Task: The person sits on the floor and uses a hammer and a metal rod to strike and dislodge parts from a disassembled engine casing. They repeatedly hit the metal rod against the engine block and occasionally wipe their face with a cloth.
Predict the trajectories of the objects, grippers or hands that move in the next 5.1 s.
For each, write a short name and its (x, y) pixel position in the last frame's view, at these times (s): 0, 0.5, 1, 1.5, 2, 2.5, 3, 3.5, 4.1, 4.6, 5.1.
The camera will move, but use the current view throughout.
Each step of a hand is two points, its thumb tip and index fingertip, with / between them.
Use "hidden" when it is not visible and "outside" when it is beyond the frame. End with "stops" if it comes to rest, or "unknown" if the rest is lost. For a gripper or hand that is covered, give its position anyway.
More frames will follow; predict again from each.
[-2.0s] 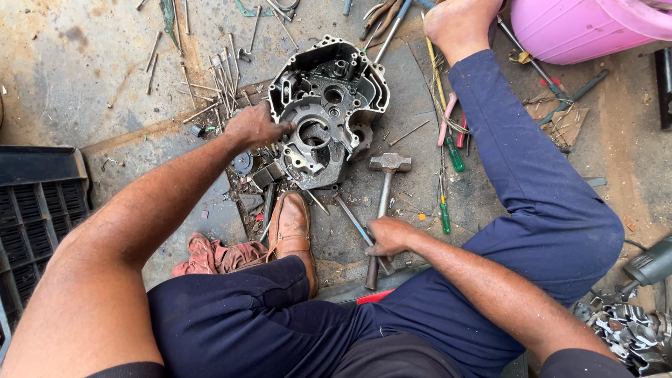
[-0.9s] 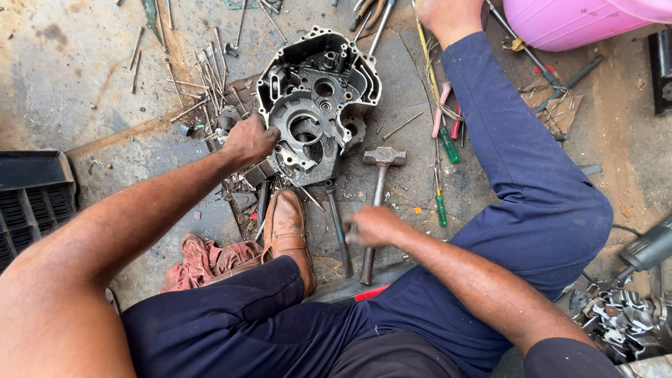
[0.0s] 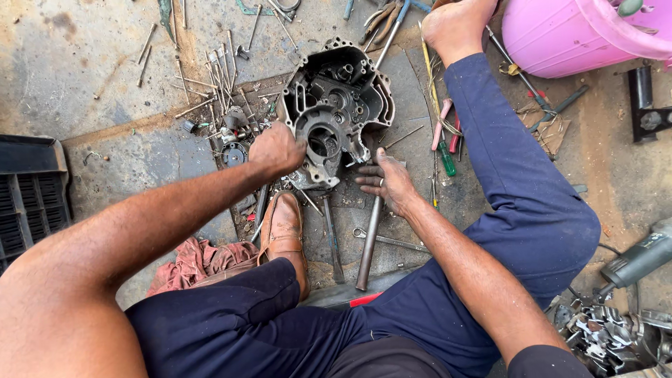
grey metal engine casing: (336, 110) (328, 108) (335, 107) (334, 105) (335, 104) (335, 106) (334, 108) (332, 107) (317, 95) (308, 111) (321, 157)
left hand: (300, 139)/(279, 139) (281, 144)/(267, 146) (285, 144)/(268, 133) (286, 139)/(273, 134) (289, 138)/(276, 127) (273, 119)/(272, 114) (289, 114)/(279, 97) (279, 109)/(279, 103) (240, 76)/(257, 78) (266, 31)/(264, 56) (350, 87)/(325, 92)
right hand: (382, 149)/(370, 157) (353, 171)/(360, 145) (351, 185)/(350, 155) (377, 166)/(385, 143) (385, 154)/(404, 103) (391, 153)/(407, 108) (376, 160)/(406, 105) (377, 161)/(352, 130) (366, 155)/(337, 121) (350, 175)/(353, 125) (344, 193)/(343, 174)

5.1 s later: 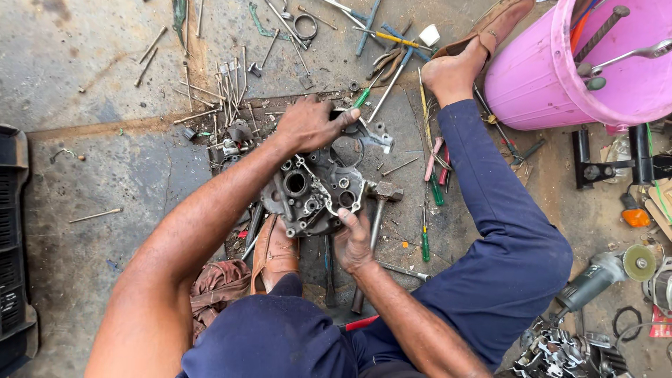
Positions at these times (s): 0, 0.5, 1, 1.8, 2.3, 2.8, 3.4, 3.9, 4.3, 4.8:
grey metal engine casing: (323, 176) (312, 181) (314, 173) (297, 179) (306, 186) (322, 200) (302, 181) (300, 197) stops
steel chisel rod: (329, 271) (329, 271) (329, 271) (329, 271) (329, 271) (329, 271) (329, 271) (305, 272) (342, 319) (367, 307)
left hand: (357, 114)/(327, 114) (351, 138)/(341, 108) (258, 161)/(242, 157) (238, 165)/(244, 168) (239, 206)/(235, 204) (216, 233)/(216, 229) (232, 213)/(231, 201) (230, 194)/(225, 185) (258, 215)/(255, 194) (372, 211)/(357, 197)
right hand: (341, 213)/(338, 194) (319, 230)/(333, 225) (332, 219)/(332, 232) (314, 225)/(304, 234) (330, 220)/(322, 230) (333, 225)/(324, 233) (350, 212)/(333, 225) (315, 268)/(333, 263) (353, 280)/(357, 285) (347, 232)/(351, 220)

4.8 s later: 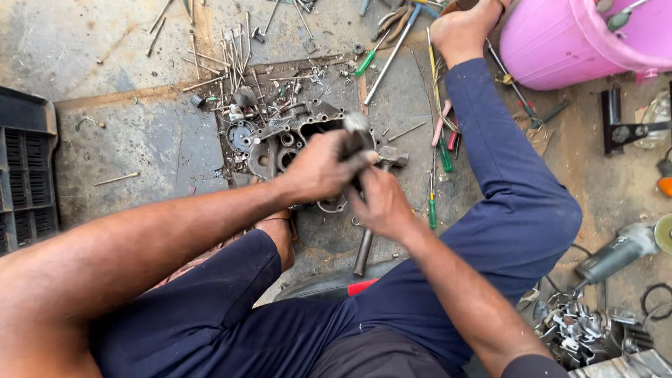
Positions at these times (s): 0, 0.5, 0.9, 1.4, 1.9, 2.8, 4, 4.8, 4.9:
grey metal engine casing: (304, 158) (308, 166) (304, 161) (292, 145) (293, 150) (294, 147) (292, 145) (292, 136) (292, 134)
steel chisel rod: (357, 152) (262, 109) (247, 121) (286, 132) (293, 144) (296, 137) (333, 138) (299, 131) (300, 137)
left hand: (374, 159)/(360, 150) (286, 95)/(295, 105) (271, 109)/(282, 116) (315, 129)/(325, 131) (322, 147)/(323, 140) (329, 143)/(328, 134) (360, 141)/(353, 132) (315, 120)/(311, 139) (304, 119)/(306, 139)
right hand: (350, 188)/(354, 176) (327, 133)/(326, 112) (324, 123)/(327, 116) (324, 115)/(334, 112) (321, 116)/(335, 112) (347, 105)/(346, 109) (340, 118)/(350, 108) (353, 104)/(351, 98) (353, 104)/(352, 99)

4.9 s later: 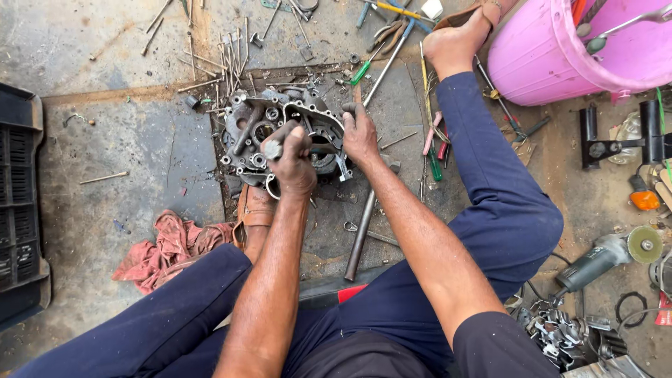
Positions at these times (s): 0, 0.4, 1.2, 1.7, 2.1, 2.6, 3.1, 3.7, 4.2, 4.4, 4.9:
grey metal engine casing: (286, 141) (285, 142) (275, 144) stops
metal-handled hammer: (368, 212) (368, 212) (356, 217) (321, 285) (221, 318) (262, 285) (334, 250) (325, 254) (333, 251) (333, 254) (336, 264)
steel chisel rod: (294, 147) (290, 144) (296, 153) (315, 153) (338, 144) (354, 139) (333, 138) (299, 140) (284, 145) (295, 150) (268, 143)
left hand: (299, 130)/(300, 149) (304, 130)/(306, 145) (305, 131)/(316, 146) (332, 129)/(332, 142) (355, 124)/(348, 125) (368, 133)/(360, 131) (351, 125)/(349, 130) (322, 124)/(319, 131) (309, 132)/(302, 147) (317, 138)/(311, 154) (295, 126)/(288, 143)
right hand: (347, 115)/(347, 109) (350, 113)/(347, 108) (365, 196)/(365, 198) (393, 227)/(404, 212) (396, 232)/(397, 232) (418, 226)/(414, 223) (419, 193)/(415, 196) (369, 213)/(379, 216) (379, 217)/(393, 211) (379, 219)/(393, 214) (374, 229)/(383, 224)

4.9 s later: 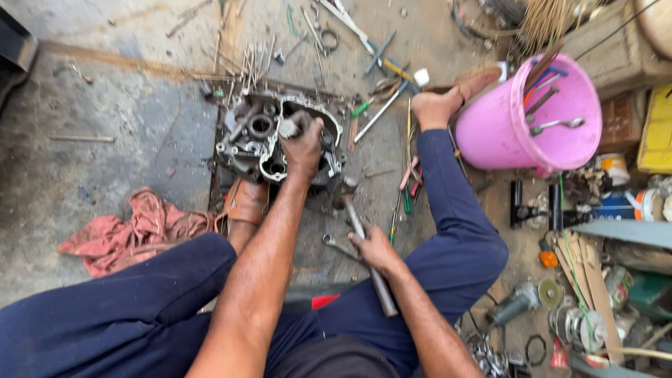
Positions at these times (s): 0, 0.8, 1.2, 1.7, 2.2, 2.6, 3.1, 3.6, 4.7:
metal-handled hammer: (359, 229) (355, 125) (360, 141) (365, 162) (373, 174) (402, 181) (402, 166) (455, 188) (376, 179)
steel chisel rod: (292, 130) (290, 145) (290, 144) (280, 143) (311, 150) (331, 148) (355, 142) (360, 140) (282, 130)
left hand: (320, 122)/(310, 134) (316, 135)/(308, 148) (317, 137)/(309, 148) (308, 133)/(296, 146) (334, 141)/(327, 154) (350, 137)/(347, 143) (367, 140)/(363, 134) (369, 140)/(358, 136) (309, 125)/(301, 135)
right hand: (352, 235)/(358, 234) (375, 154)/(367, 124) (382, 166)/(374, 138) (379, 187)/(375, 157) (376, 190)/(377, 165) (395, 206)/(401, 185) (409, 174)/(401, 190) (435, 179)/(440, 181) (376, 180)/(379, 192)

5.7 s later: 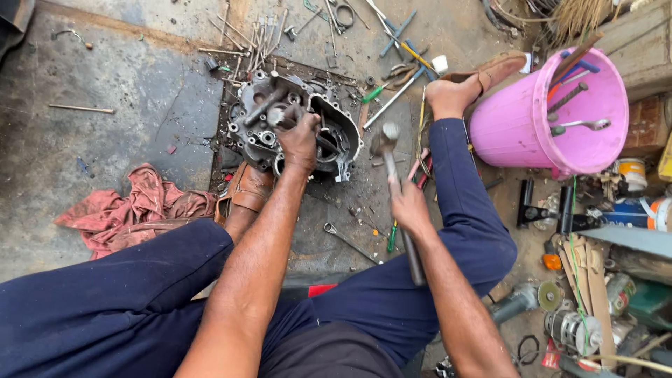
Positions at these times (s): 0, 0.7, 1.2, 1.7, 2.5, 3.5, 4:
metal-handled hammer: (394, 181) (447, 221) (454, 260) (440, 265) (456, 282) (445, 259) (429, 232)
steel chisel rod: (284, 120) (303, 120) (300, 128) (301, 132) (304, 135) (320, 133) (333, 136)
left hand: (313, 116)/(304, 126) (326, 119)/(317, 121) (322, 125)/(315, 136) (328, 125)/(318, 139) (328, 129)/(320, 141) (348, 130)/(336, 143) (356, 136)/(349, 146)
right hand: (391, 180)/(395, 189) (448, 230)/(438, 243) (456, 275)/(441, 284) (442, 278)/(428, 283) (458, 303)/(442, 282) (446, 275)/(436, 290) (431, 251)/(423, 262)

